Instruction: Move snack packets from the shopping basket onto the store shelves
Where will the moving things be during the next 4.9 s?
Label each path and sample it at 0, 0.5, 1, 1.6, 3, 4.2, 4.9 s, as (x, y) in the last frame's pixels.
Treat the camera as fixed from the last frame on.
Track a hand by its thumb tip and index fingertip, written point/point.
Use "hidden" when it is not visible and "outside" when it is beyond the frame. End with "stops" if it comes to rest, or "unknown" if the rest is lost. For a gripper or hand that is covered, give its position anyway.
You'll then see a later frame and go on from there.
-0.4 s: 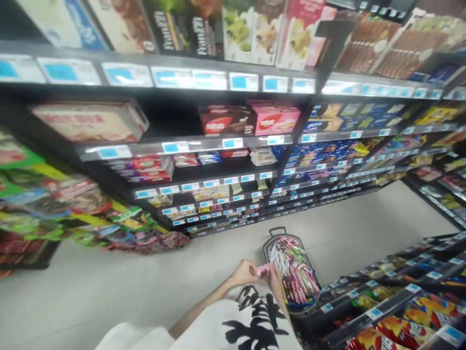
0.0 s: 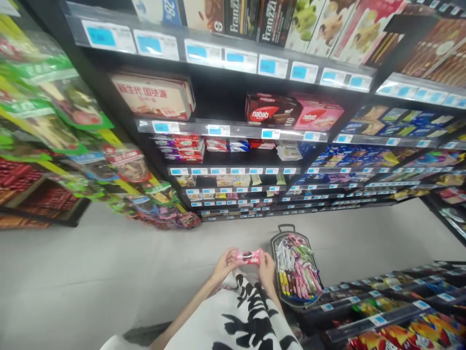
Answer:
pink cookie packet: (248, 258) (254, 255) (254, 251) (261, 276) (257, 253) (251, 254) (252, 251)
left hand: (242, 261)/(239, 253) (242, 250)/(240, 242) (241, 243)/(238, 237) (262, 278)/(265, 273) (247, 244)/(252, 257) (241, 246)/(245, 255) (241, 244)/(244, 255)
right hand: (262, 252)/(258, 260) (271, 253)/(270, 265) (272, 251)/(268, 263) (270, 258)/(268, 270) (273, 252)/(269, 256) (263, 256)/(264, 254) (264, 255)/(264, 252)

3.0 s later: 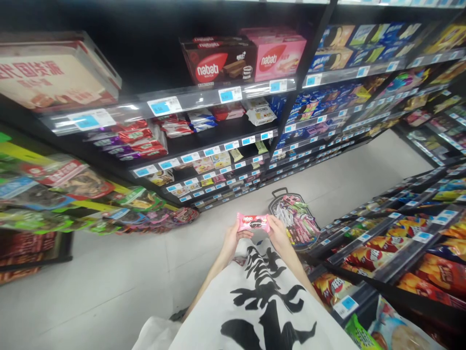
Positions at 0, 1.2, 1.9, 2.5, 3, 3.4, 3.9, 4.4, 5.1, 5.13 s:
pink cookie packet: (253, 223) (248, 225) (247, 222) (258, 227) (261, 230) (258, 232) (283, 231) (293, 209) (274, 230) (273, 230)
left hand: (239, 218)/(250, 227) (236, 221)/(244, 228) (235, 220)/(242, 228) (253, 236)/(258, 230) (264, 254)/(270, 250) (262, 249)/(265, 244) (276, 231)/(276, 231) (275, 203)/(274, 201) (258, 183)/(259, 179) (258, 182)/(259, 179)
right hand: (267, 217)/(265, 221) (260, 223)/(260, 221) (260, 222)/(260, 219) (264, 217)/(263, 214) (264, 221)/(256, 218) (258, 218)/(251, 227) (283, 220)/(281, 225) (294, 204)/(291, 205) (276, 225)/(272, 230) (275, 225)/(271, 229)

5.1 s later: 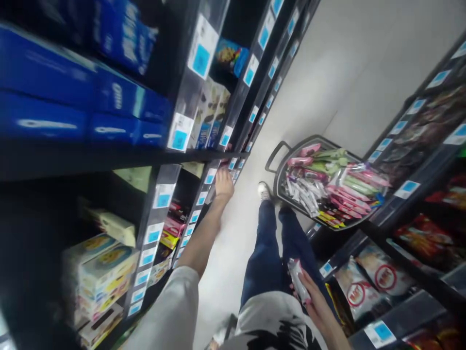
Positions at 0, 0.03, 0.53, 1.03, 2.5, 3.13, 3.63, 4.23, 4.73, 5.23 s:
pink cookie packet: (299, 280) (298, 279) (283, 264) (284, 263) (279, 249) (225, 168) hidden hidden hidden hidden
left hand: (230, 182)/(228, 170) (229, 180)/(228, 169) (226, 173)/(230, 167) (225, 176)/(227, 170) (222, 173)/(219, 167) (226, 178)/(221, 173) unknown
right hand: (298, 274)/(296, 267) (297, 273)/(294, 266) (284, 259)/(282, 255) (284, 258)/(283, 254) (280, 245)/(280, 243) (229, 175)/(223, 168) unknown

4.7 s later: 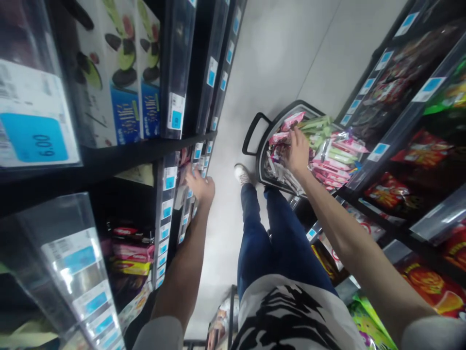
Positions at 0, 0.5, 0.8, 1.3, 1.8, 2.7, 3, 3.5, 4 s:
pink cookie packet: (280, 138) (280, 138) (280, 138) (333, 197) hidden hidden hidden hidden hidden
left hand: (208, 178)/(198, 166) (260, 205)/(264, 201) (253, 212)/(257, 209) (274, 276)/(279, 268) (307, 345)/(306, 317) unknown
right hand: (287, 149)/(289, 130) (286, 140)/(282, 136) (286, 146)/(281, 140) unknown

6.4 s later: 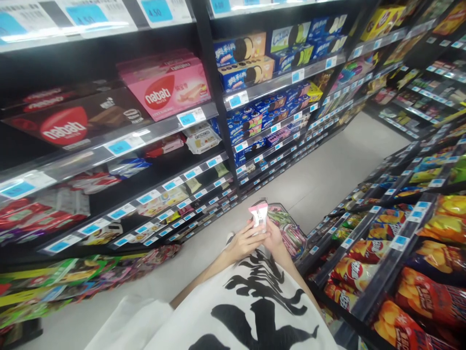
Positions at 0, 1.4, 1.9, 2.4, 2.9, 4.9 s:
pink cookie packet: (259, 217) (252, 211) (249, 212) (236, 218) (230, 205) hidden
left hand: (260, 245)/(264, 244) (241, 211)/(243, 209) (239, 209)/(240, 212) (235, 217)/(232, 218) (229, 205)/(227, 206) unknown
right hand: (265, 215)/(253, 213) (265, 208)/(261, 209) (262, 208)/(260, 210) (252, 212)/(242, 219) (244, 266)/(248, 263) (239, 262)/(245, 255)

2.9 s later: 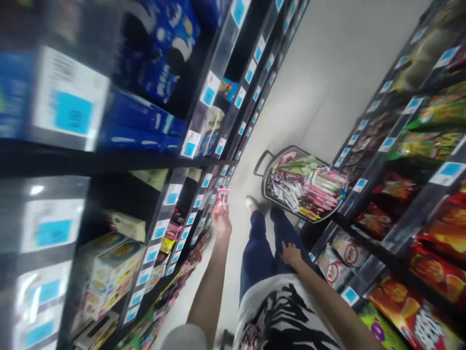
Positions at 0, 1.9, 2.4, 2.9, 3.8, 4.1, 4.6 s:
right hand: (281, 255)/(282, 244) (272, 248)/(275, 233) (271, 247)/(274, 233) (272, 246)/(275, 234) (274, 257)/(276, 257) (261, 272)/(264, 273) (252, 292)/(257, 293)

